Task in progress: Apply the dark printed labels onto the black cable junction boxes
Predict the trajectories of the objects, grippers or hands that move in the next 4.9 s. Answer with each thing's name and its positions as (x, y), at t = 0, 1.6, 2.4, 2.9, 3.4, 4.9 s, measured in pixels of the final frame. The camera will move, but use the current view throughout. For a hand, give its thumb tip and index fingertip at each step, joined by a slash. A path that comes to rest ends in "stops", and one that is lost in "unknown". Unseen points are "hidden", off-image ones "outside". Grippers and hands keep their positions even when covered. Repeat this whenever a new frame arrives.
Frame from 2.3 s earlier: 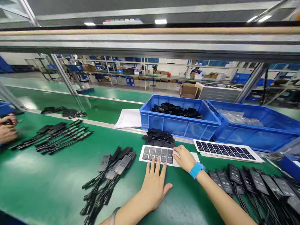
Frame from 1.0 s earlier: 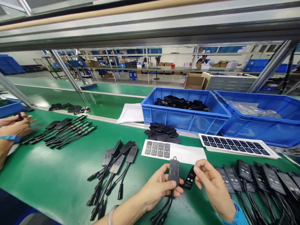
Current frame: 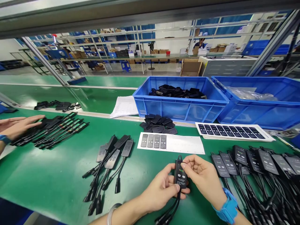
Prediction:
black cable junction box: (180, 174) (220, 162) (220, 166) stops
black cable junction box: (127, 148) (127, 148) (127, 148) (118, 144) (164, 160) (178, 172)
dark printed label: (181, 174) (221, 161) (220, 165) stops
dark printed label: (163, 142) (163, 142) (165, 145) (173, 153) (183, 162) (179, 172)
left hand: (184, 186)/(182, 171) (164, 167)/(165, 151) (171, 166)/(163, 147) (140, 149)/(136, 140) (174, 171)/(171, 154) (179, 191)/(182, 165)
right hand: (183, 163)/(183, 165) (184, 160)/(181, 143) (167, 141)/(168, 141) unknown

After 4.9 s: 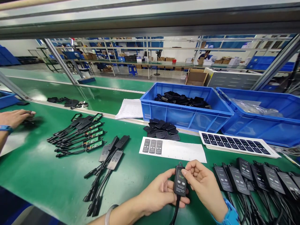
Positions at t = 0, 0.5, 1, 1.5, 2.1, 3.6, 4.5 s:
black cable junction box: (180, 181) (180, 181) (181, 181) (180, 181) (175, 177) (225, 177) (225, 177)
black cable junction box: (115, 159) (115, 159) (115, 159) (115, 159) (115, 159) (115, 159) (165, 161)
dark printed label: (181, 181) (181, 181) (181, 182) (180, 182) (175, 177) hidden (229, 177)
dark printed label: (159, 147) (159, 147) (159, 147) (159, 147) (159, 147) (166, 149) (185, 171)
left hand: (180, 202)/(184, 175) (179, 201)/(184, 175) (180, 197)/(184, 173) (180, 198)/(184, 176) (177, 176)/(177, 171) (150, 160)/(153, 154) (168, 165)/(166, 162)
right hand: (183, 169)/(186, 172) (183, 170)/(186, 172) (182, 170)/(186, 173) (183, 170)/(187, 166) (178, 177)/(175, 162) (176, 149)/(175, 148) (194, 164)/(192, 166)

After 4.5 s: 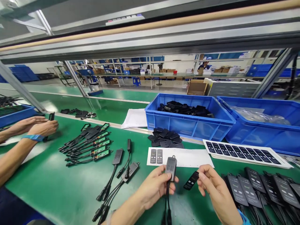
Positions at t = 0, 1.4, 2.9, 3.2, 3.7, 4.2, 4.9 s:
black cable junction box: (171, 169) (189, 193) (231, 180) (233, 184) (238, 191) stops
black cable junction box: (129, 145) (129, 145) (129, 145) (129, 145) (129, 145) (147, 156) (181, 179)
dark printed label: (191, 181) (190, 194) (231, 180) (233, 184) (238, 191) stops
dark printed label: (159, 156) (159, 156) (159, 156) (159, 156) (160, 159) (189, 167) (195, 186)
left hand: (174, 174)/(172, 171) (189, 207)/(190, 188) (185, 191)/(182, 169) (191, 203)/(183, 171) (190, 208)/(186, 168) (139, 149)/(136, 139) (185, 193)/(183, 179)
right hand: (200, 173)/(198, 175) (191, 181)/(192, 185) (230, 190)/(228, 168) (221, 174)/(215, 159) (164, 155)/(163, 153) (201, 170)/(201, 167) (199, 174)/(199, 177)

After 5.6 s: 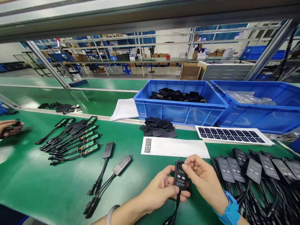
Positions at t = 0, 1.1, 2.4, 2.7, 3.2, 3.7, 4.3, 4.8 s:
black cable junction box: (180, 175) (175, 170) (225, 170) stops
black cable junction box: (122, 164) (122, 164) (122, 164) (122, 164) (122, 164) (122, 164) (144, 167) (165, 170)
dark printed label: (181, 176) (175, 170) (225, 170) stops
dark printed label: (148, 146) (148, 146) (148, 146) (148, 146) (147, 147) (147, 148) (175, 156) (186, 171)
left hand: (183, 189)/(182, 173) (174, 170)/(176, 166) (183, 188)/(176, 158) (183, 191)/(177, 157) (182, 191)/(176, 156) (183, 192)/(177, 156) (128, 161)/(131, 151) (172, 173)/(167, 164)
right hand: (183, 164)/(185, 167) (174, 181)/(175, 154) (175, 151)/(172, 145) (150, 147)/(150, 136) (149, 148)/(151, 139) (150, 147)/(151, 140) (184, 154)/(184, 151) (194, 163)/(192, 164)

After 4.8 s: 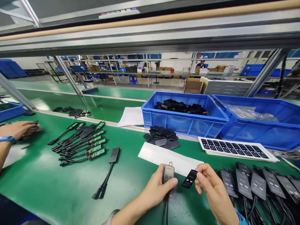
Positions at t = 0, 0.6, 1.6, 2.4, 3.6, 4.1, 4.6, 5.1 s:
black cable junction box: (169, 178) (186, 186) (186, 186) (183, 182) (182, 185) (235, 180) (232, 185) (232, 185)
dark printed label: (190, 179) (186, 184) (187, 185) (184, 181) (182, 185) (236, 180) (233, 185) (233, 185)
white label backing sheet: (170, 159) (170, 159) (170, 159) (170, 159) (170, 159) (170, 159) (172, 163) (254, 114)
left hand: (177, 180)/(172, 172) (191, 204)/(184, 177) (188, 201)/(184, 180) (185, 188)/(186, 183) (183, 186)/(181, 181) (173, 184)/(178, 172) (172, 191)/(173, 171) (171, 191)/(181, 181)
right hand: (198, 171)/(195, 173) (188, 177)/(188, 179) (188, 179)/(189, 173) (184, 184)/(183, 165) (182, 191)/(178, 168) (231, 187)/(234, 162) (190, 179)/(190, 162) (255, 117)/(237, 121)

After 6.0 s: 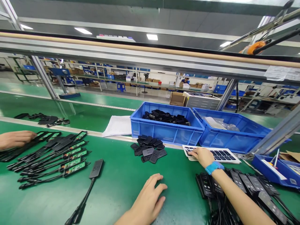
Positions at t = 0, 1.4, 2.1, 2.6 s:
black cable junction box: (97, 169) (97, 169) (165, 188) (172, 196)
dark printed label: hidden (175, 177) (174, 186) (172, 193)
white sheet of dark labels: (211, 154) (178, 169) stops
left hand: (159, 198)/(166, 189) (134, 168)/(133, 160) (169, 196)/(166, 184) (173, 209)/(172, 189)
right hand: (190, 151)/(194, 155) (182, 178)/(182, 175) (179, 178)/(179, 177) (175, 181)/(175, 183)

